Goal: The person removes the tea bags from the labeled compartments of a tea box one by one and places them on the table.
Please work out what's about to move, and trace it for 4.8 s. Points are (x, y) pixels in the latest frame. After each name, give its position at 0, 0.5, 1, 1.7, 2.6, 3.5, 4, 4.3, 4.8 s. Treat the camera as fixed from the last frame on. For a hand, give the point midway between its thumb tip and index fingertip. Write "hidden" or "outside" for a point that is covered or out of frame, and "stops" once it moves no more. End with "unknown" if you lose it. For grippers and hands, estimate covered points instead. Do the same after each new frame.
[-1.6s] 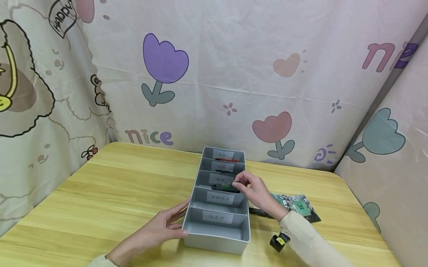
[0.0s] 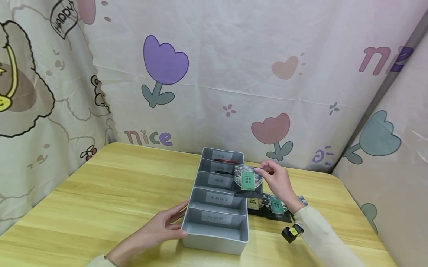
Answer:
black tea bag with green label: (248, 181) (267, 181) (298, 183) (323, 199) (325, 212) stops
right hand: (254, 171) (273, 171) (306, 175) (333, 190) (330, 202) (326, 199) (328, 197) (331, 192) (303, 185)

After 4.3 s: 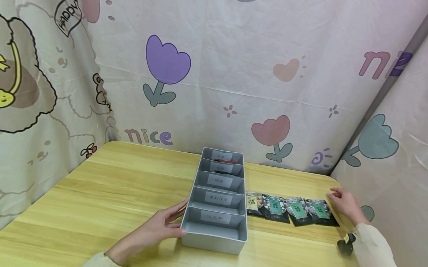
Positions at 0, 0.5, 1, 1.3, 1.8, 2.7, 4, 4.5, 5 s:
right hand: (329, 194) (302, 186) (271, 179) (258, 177) (243, 178) (232, 179) (234, 175) (235, 171) (234, 166)

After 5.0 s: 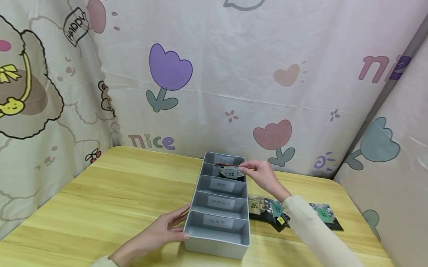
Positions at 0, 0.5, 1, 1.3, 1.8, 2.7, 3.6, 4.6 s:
white and black tea bag: (231, 173) (230, 178) (232, 182) (232, 185) (237, 187) (261, 197) (263, 209) (260, 226)
right hand: (235, 170) (235, 167) (237, 172) (238, 175) (244, 176) (266, 185) (269, 199) (262, 217)

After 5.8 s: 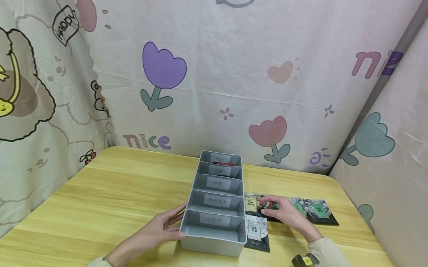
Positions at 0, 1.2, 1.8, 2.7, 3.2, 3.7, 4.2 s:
right hand: (256, 208) (252, 195) (247, 179) (229, 178) (227, 182) stops

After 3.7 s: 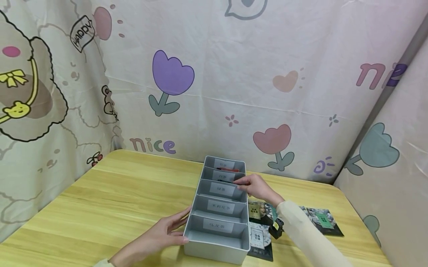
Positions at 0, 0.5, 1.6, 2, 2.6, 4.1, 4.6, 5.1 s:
white and black tea bag: (227, 182) (228, 181) (231, 179) (232, 177) (234, 174) (243, 197) (250, 206) (264, 214)
right hand: (231, 187) (232, 188) (237, 181) (238, 175) (241, 170) (248, 184) (255, 193) (268, 201)

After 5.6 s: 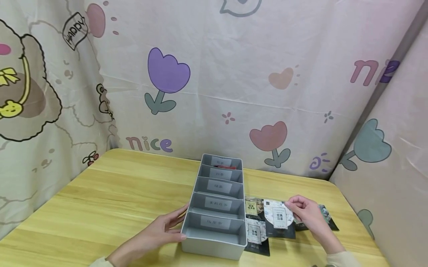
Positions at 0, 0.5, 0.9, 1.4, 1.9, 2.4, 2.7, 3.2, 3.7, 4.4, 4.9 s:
white and black tea bag: (280, 218) (290, 229) (286, 236) (284, 237) (284, 239) (282, 242) stops
right hand: (283, 206) (295, 219) (290, 224) (286, 226) (286, 228) (286, 224) (288, 221) (287, 220) (282, 214) (248, 183) (235, 169)

